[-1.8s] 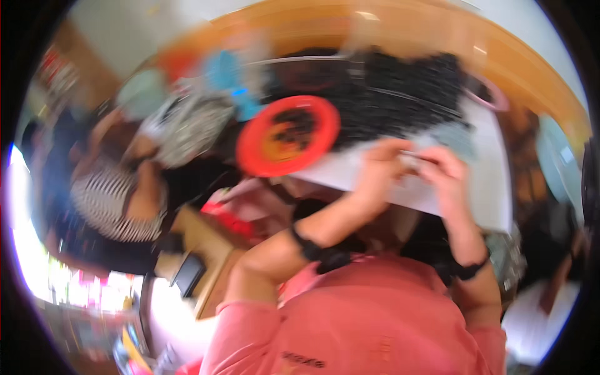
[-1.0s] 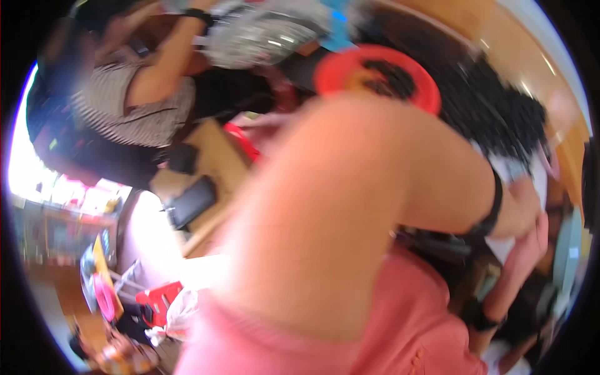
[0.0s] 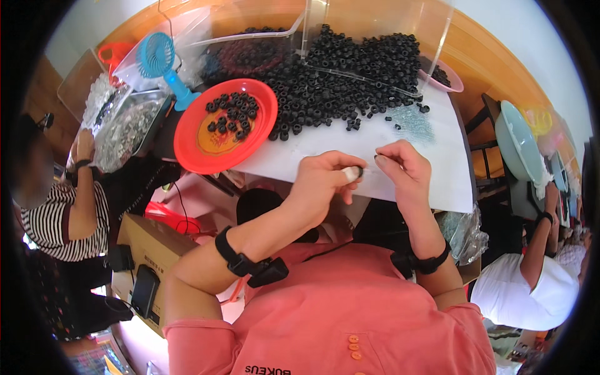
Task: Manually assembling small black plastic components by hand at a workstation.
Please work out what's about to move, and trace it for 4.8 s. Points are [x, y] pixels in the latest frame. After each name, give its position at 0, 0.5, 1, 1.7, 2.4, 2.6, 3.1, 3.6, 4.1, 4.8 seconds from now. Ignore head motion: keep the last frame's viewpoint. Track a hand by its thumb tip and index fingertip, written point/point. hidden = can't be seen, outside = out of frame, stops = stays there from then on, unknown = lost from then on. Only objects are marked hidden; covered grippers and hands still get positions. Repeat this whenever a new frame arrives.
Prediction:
black plastic ring cap: [360, 172] [311, 172] [353, 153] [353, 153] [352, 153] [352, 153] [373, 154] [347, 148] [351, 150] [333, 135]
small black plastic insert: [377, 157] [394, 148] [394, 148] [394, 148] [394, 148] [394, 148] [394, 148] [387, 147] [380, 145] hidden
left hand: [356, 172]/[362, 166] [308, 173]/[315, 163] [350, 156]/[355, 147] [352, 157]/[355, 149] [351, 154]/[353, 150] [350, 154]/[352, 149] [353, 159]/[356, 150] [345, 150]/[348, 143] [349, 152]/[352, 147] [327, 135]/[331, 130]
right hand: [379, 160]/[379, 156] [403, 148]/[405, 141] [401, 139]/[398, 136] [384, 137]/[383, 133] [359, 152]/[361, 147] [360, 153]/[362, 147] [400, 145]/[404, 140] [375, 154]/[377, 153] [377, 142]/[378, 142] [321, 180]/[323, 176]

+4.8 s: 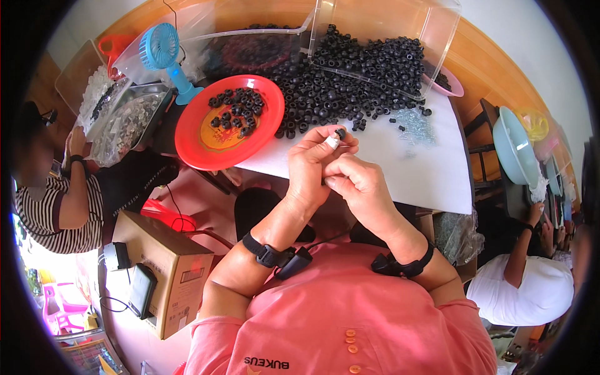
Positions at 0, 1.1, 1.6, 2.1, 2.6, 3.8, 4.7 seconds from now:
black plastic ring cap: [340, 134] [343, 136] [344, 137] [352, 143] [351, 150] stops
small black plastic insert: hidden hidden hidden [364, 131] [364, 139] [374, 141] [376, 143]
left hand: [335, 134]/[339, 129] [338, 140]/[341, 132] [339, 141]/[341, 131] [347, 145]/[351, 137] [351, 152]/[353, 148] stops
right hand: [328, 178]/[330, 174] [327, 182]/[331, 177] [328, 182]/[333, 178] [363, 137]/[364, 131] [359, 144]/[359, 140] [356, 148]/[360, 150] [364, 151]/[365, 149]

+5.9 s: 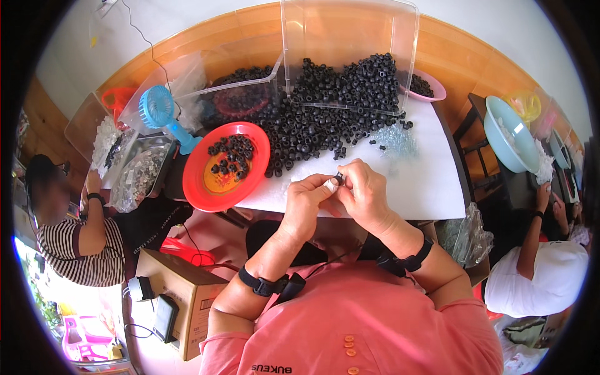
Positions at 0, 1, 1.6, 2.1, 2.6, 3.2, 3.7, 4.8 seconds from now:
black plastic ring cap: [338, 179] [337, 195] hidden hidden hidden hidden hidden hidden
left hand: [333, 183]/[339, 184] [333, 192]/[338, 195] [321, 204]/[333, 190] [329, 198]/[337, 189] [331, 198]/[334, 190] [330, 196]/[330, 189] [282, 172]/[278, 168] [335, 193]/[345, 167]
right hand: [340, 184]/[343, 172] [331, 198]/[340, 189] [339, 191]/[339, 190] [342, 194]/[340, 187] [342, 188]/[343, 188] [337, 189]/[342, 187] [368, 192]/[369, 187] [386, 176]/[383, 173]

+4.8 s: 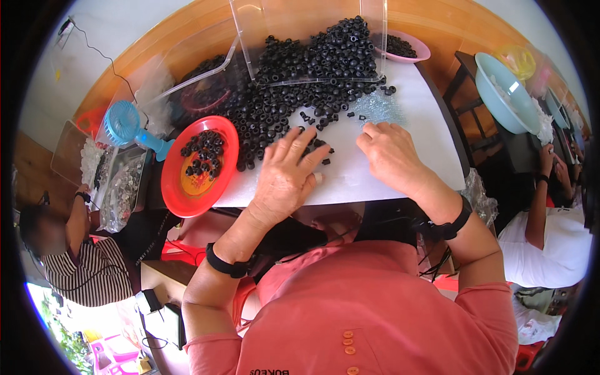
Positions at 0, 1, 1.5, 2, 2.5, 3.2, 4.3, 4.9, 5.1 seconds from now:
black plastic ring cap: hidden [271, 175] [294, 183] [279, 202] [275, 199] [320, 176] stops
left hand: [317, 175]/[323, 145] [268, 180]/[269, 165] [289, 188]/[293, 173] [272, 202]/[277, 194] [271, 201]/[275, 189] [315, 179]/[321, 167] [319, 178]/[321, 173] stops
right hand: [372, 150]/[368, 147] [372, 151]/[371, 151] [320, 175]/[324, 171] [307, 190]/[302, 183] [312, 182]/[310, 179] [352, 153]/[351, 151] [331, 176]/[331, 173] stops

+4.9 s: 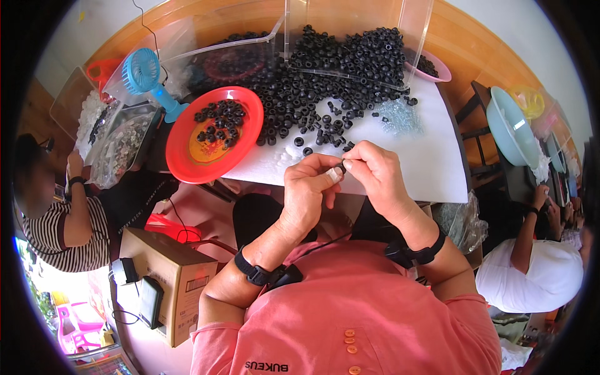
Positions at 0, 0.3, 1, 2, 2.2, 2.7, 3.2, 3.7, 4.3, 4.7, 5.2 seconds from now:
black plastic ring cap: [340, 168] [340, 168] [346, 171] [337, 193] [336, 194] [333, 202] [342, 213] hidden hidden hidden hidden
left hand: [338, 168]/[340, 166] [340, 169]/[342, 167] [343, 167]/[345, 164] [333, 191]/[338, 197] [332, 191]/[337, 198] [329, 198]/[336, 206] [336, 204]/[341, 212] [239, 130]/[236, 122] [338, 130]/[344, 123] [343, 128]/[349, 124] [335, 176]/[347, 165]
right hand: [349, 162]/[353, 163] [350, 164]/[353, 164] [343, 179]/[353, 172] [332, 197]/[347, 189] [332, 200]/[346, 192] [330, 204]/[344, 197] [338, 215]/[349, 212] [363, 116]/[359, 112] [366, 124]/[363, 124] [370, 134]/[366, 131] [373, 137]/[371, 134]

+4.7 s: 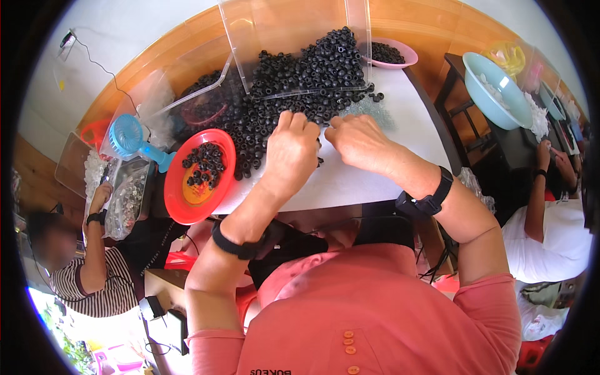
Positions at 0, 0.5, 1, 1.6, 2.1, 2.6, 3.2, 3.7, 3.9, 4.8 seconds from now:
black plastic ring cap: hidden [322, 185] [317, 181] [323, 185] [320, 190] [312, 189] [303, 188] [309, 183] [307, 170] [313, 185]
small black plastic insert: hidden hidden hidden hidden hidden hidden hidden [331, 153] [328, 157] [311, 179]
left hand: [311, 145]/[314, 140] [313, 193]/[321, 179] [310, 189]/[313, 175] [318, 191]/[320, 181] [318, 194]/[319, 183] [314, 209]/[314, 198] [303, 193]/[305, 182] [308, 187]/[312, 175] [307, 177]/[310, 166] [313, 183]/[316, 179]
right hand: [341, 143]/[337, 140] [344, 145]/[342, 143] [353, 151]/[349, 151] [340, 167]/[336, 166] [329, 184]/[327, 181] [316, 197]/[318, 191] [336, 148]/[332, 146] [338, 147]/[337, 144] [333, 152]/[333, 150] [315, 173]/[322, 172]

